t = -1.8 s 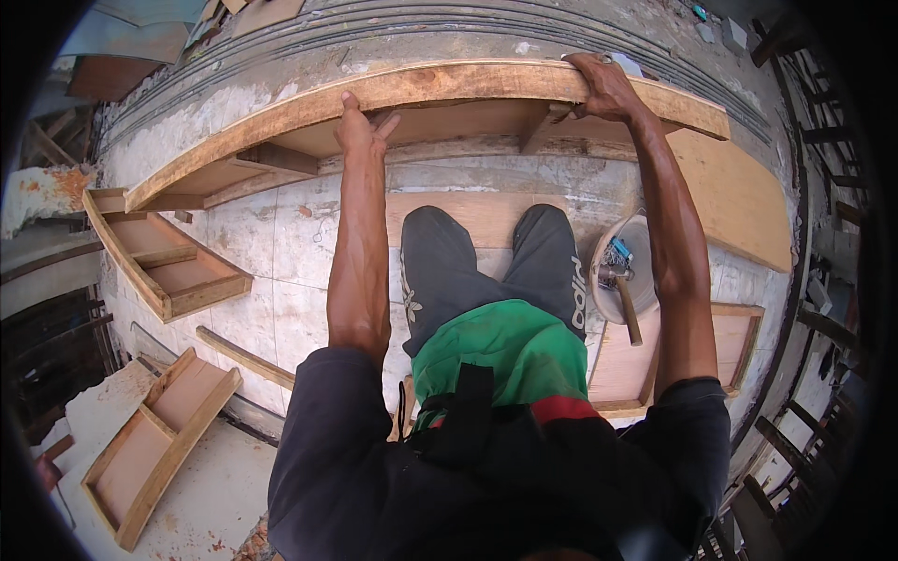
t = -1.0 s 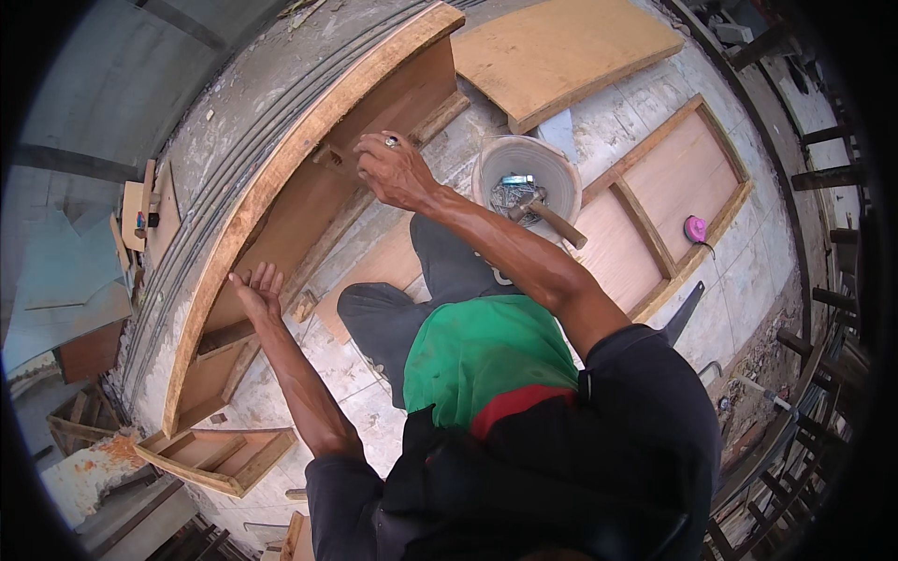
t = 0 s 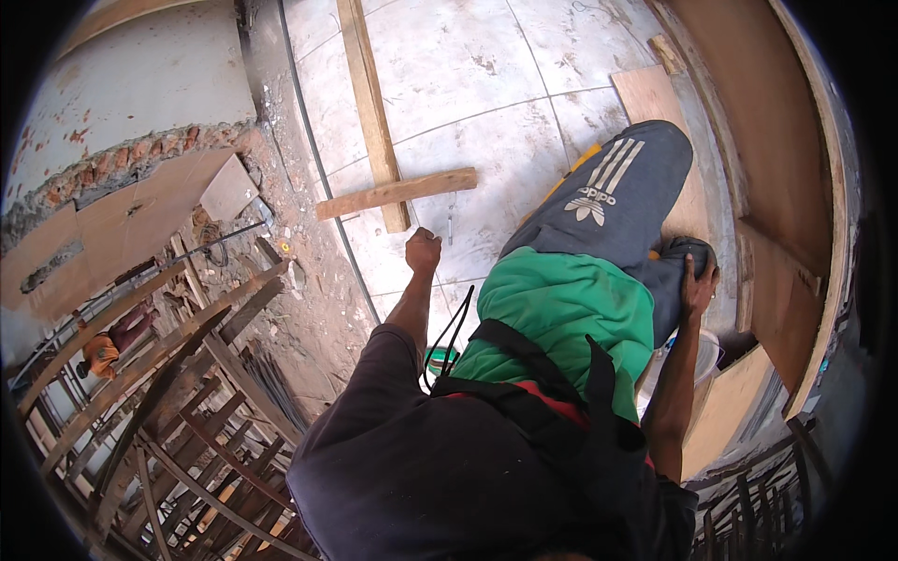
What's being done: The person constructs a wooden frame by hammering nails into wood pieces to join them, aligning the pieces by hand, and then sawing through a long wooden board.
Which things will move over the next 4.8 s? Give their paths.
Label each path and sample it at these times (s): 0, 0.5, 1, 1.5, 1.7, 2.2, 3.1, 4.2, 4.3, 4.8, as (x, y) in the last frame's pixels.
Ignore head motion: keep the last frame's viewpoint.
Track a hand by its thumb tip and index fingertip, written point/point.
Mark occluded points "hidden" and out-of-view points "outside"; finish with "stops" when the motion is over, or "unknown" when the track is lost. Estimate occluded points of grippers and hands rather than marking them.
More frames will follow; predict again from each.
white cigarette: (450, 224) (461, 199) (475, 166) (494, 122) (701, 174) (661, 498) (710, 377) (612, 433) stops
left hand: (439, 238)/(431, 236) (442, 231)/(435, 231) (427, 217)/(420, 217) (496, 122)/(491, 117) (650, 120)/(646, 108) (692, 534)/(670, 504) (848, 220)/(841, 295) (517, 101)/(516, 96) (445, 116)/(444, 112) (414, 199)/(405, 180)
right hand: (691, 256)/(713, 253) (684, 260)/(706, 258) (681, 261)/(703, 260) (661, 272)/(688, 270) (648, 298)/(672, 297) (594, 332)/(590, 327) (705, 270)/(712, 269) (692, 269)/(704, 266) (695, 273)/(707, 269) (693, 255)/(709, 256)

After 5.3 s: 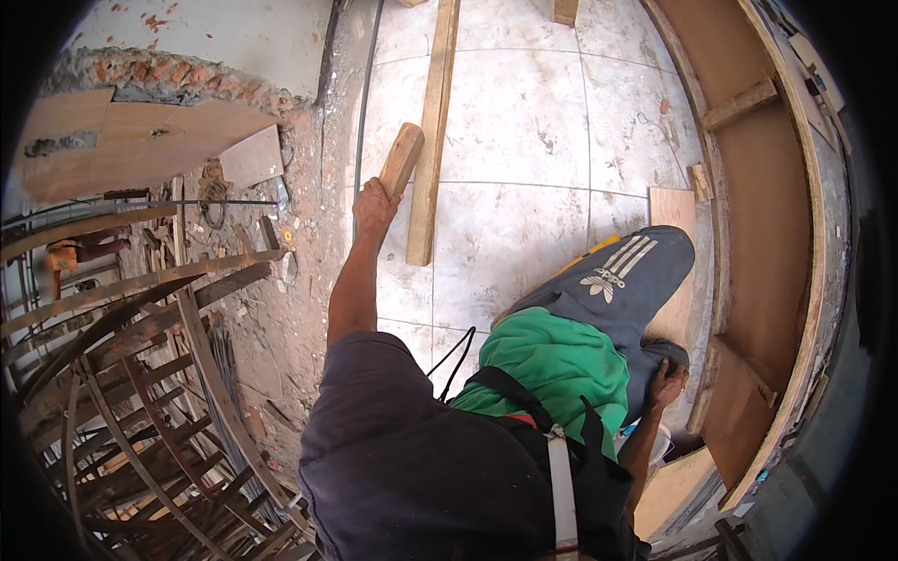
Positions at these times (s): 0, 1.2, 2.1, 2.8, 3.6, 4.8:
long wooden beam: (435, 112) (445, 89) (853, 230) (752, 538) (780, 476) (723, 525)
short wooden batten: (391, 175) (325, 125) stops
left hand: (398, 196)/(376, 186) (440, 234)/(427, 226) (704, 305)/(737, 242) (756, 453)/(782, 455) (772, 488)/(790, 490) (682, 221)/(680, 219)
right hand: (666, 361)/(679, 362) (682, 313)/(691, 308) unknown

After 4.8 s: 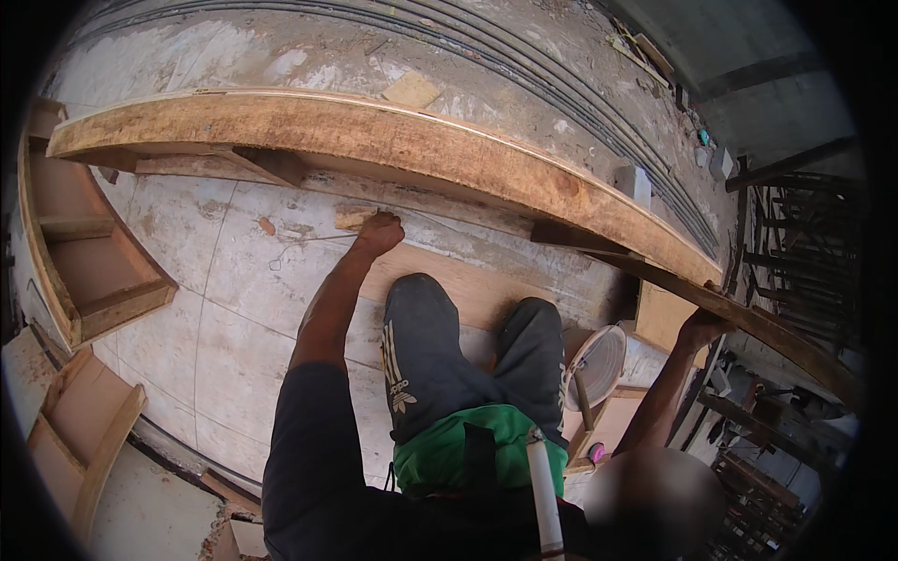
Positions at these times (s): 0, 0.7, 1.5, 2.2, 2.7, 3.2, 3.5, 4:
long wooden beam: (730, 311) (773, 326) (799, 243) (782, 259) (733, 172) (745, 202) (753, 213) (774, 221)
left hand: (395, 234)/(392, 234) (477, 265)/(494, 261) (739, 314)/(748, 293) (741, 303)/(745, 266) (746, 306)/(744, 268) (755, 315)/(754, 279) (766, 307)/(762, 272) (766, 319)/(784, 286)
right hand: (737, 333)/(727, 291) (725, 324)/(719, 287) (755, 287)/(740, 259) (709, 292)/(706, 284) (583, 255)/(596, 253) (602, 263)/(624, 266) (624, 267)/(639, 274) (628, 265)/(642, 271)

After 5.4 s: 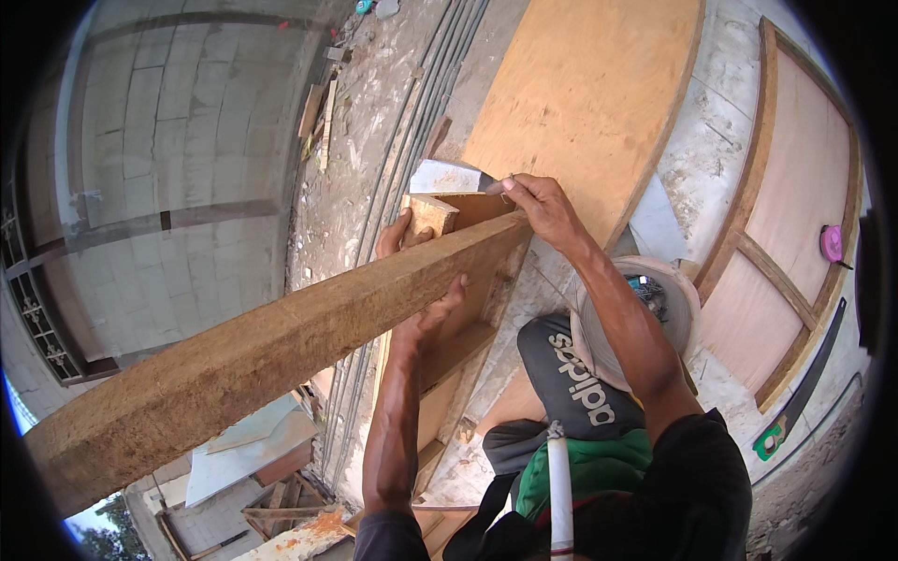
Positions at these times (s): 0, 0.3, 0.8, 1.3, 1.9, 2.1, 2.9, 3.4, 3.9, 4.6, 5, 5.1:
long wooden beam: (302, 334) (298, 336) (295, 339) (299, 338) (296, 339) (289, 340) (285, 349) (288, 342) stops
metal nail: (500, 184) (486, 190) (462, 200) (497, 153) (469, 198) (467, 199) (460, 206) (466, 205) (470, 195) (477, 181) hidden hidden
left hand: (469, 276)/(406, 217) (472, 275)/(405, 217) (470, 276)/(405, 217) (471, 273)/(407, 216) (473, 273)/(411, 218) (474, 274)/(423, 224) (473, 274)/(413, 216) stops
right hand: (507, 186)/(499, 196) (476, 198)/(471, 204) (456, 217)/(449, 218) (492, 153)/(485, 159) (467, 205)/(461, 207) (456, 223)/(444, 220) (471, 192)/(463, 198) (459, 214)/(458, 216) (458, 231)/(431, 221) (475, 167)/(474, 178) (463, 225)/(441, 218) (463, 223)/(442, 217)

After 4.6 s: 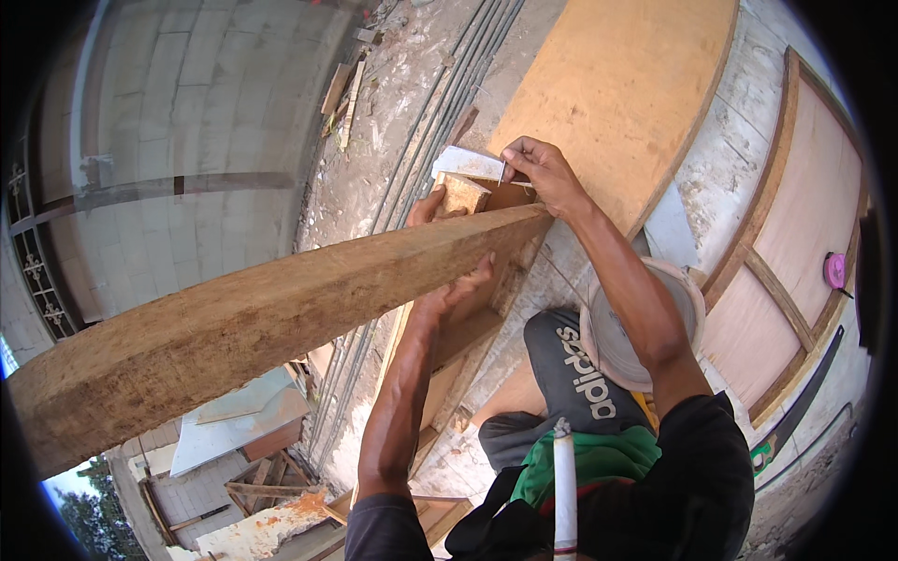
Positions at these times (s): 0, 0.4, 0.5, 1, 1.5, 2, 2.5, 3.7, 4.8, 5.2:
large wood-framed plywood panel: (443, 376) (444, 377) (446, 377) (447, 376) (446, 376) (452, 368) (414, 407) (414, 407) (414, 407) (410, 427)
long wooden beam: (302, 302) (296, 307) (298, 307) (295, 307) (295, 305) (284, 299) (240, 171) (369, 546) (439, 515) (431, 513)
metal nail: (505, 168) hidden hidden hidden hidden (547, 154) hidden hidden hidden hidden
left hand: (487, 251)/(439, 192) (494, 252)/(439, 191) (494, 251)/(438, 191) (494, 249)/(440, 189) (490, 249)/(439, 190) (492, 250)/(442, 192) (496, 247)/(463, 196) (360, 541)/(377, 532) (455, 509)/(450, 494) (454, 503)/(450, 488)
right hand: (505, 154)/(503, 165) (487, 210)/(466, 201) (487, 208)/(466, 201) (502, 176)/(493, 177) (486, 208)/(468, 200) (544, 127)/(534, 138) (397, 282)/(399, 197) (494, 483)/(454, 453) (476, 428)/(438, 416) (412, 402)/(373, 403)

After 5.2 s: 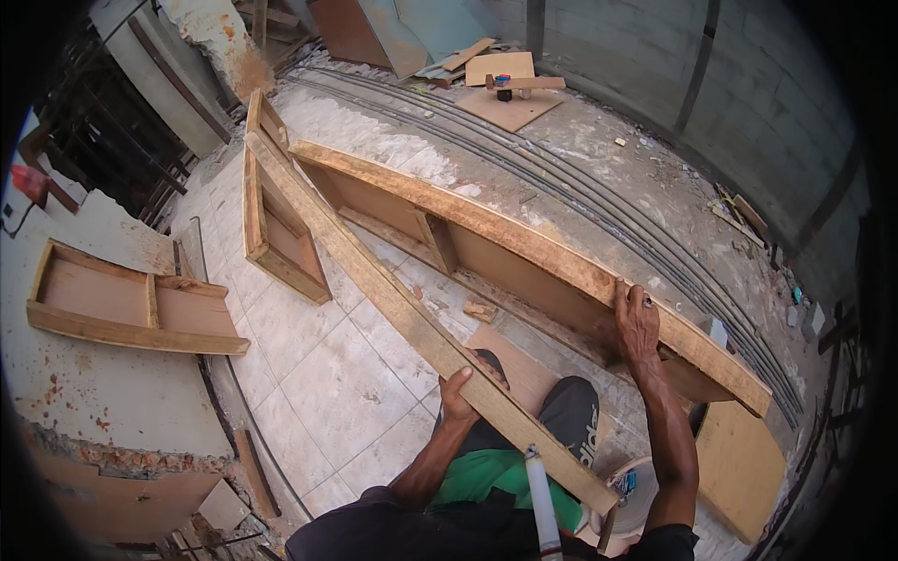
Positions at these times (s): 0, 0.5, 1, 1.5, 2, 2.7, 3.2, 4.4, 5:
large wood-framed plywood panel: (519, 273) (531, 252) (543, 264) (580, 275) stops
long wooden beam: (414, 323) (423, 294) (397, 275) (499, 281) (556, 325) (576, 343) (580, 337) (609, 405) (647, 433)
left hand: (467, 371)/(476, 354) (461, 318)/(465, 306) (451, 309)/(452, 301) (503, 284)/(508, 276) (564, 325)/(566, 320) (566, 360)/(556, 368) (532, 382)/(526, 385) (569, 373)/(580, 338) (572, 388)/(603, 325)
right hand: (612, 319)/(626, 279) (640, 261)/(640, 230) (636, 254)/(638, 250) (575, 345)/(592, 322) (603, 416)/(627, 395) (617, 396)/(634, 379) (623, 393)/(640, 374) (657, 506)/(683, 476) (676, 514)/(718, 482)

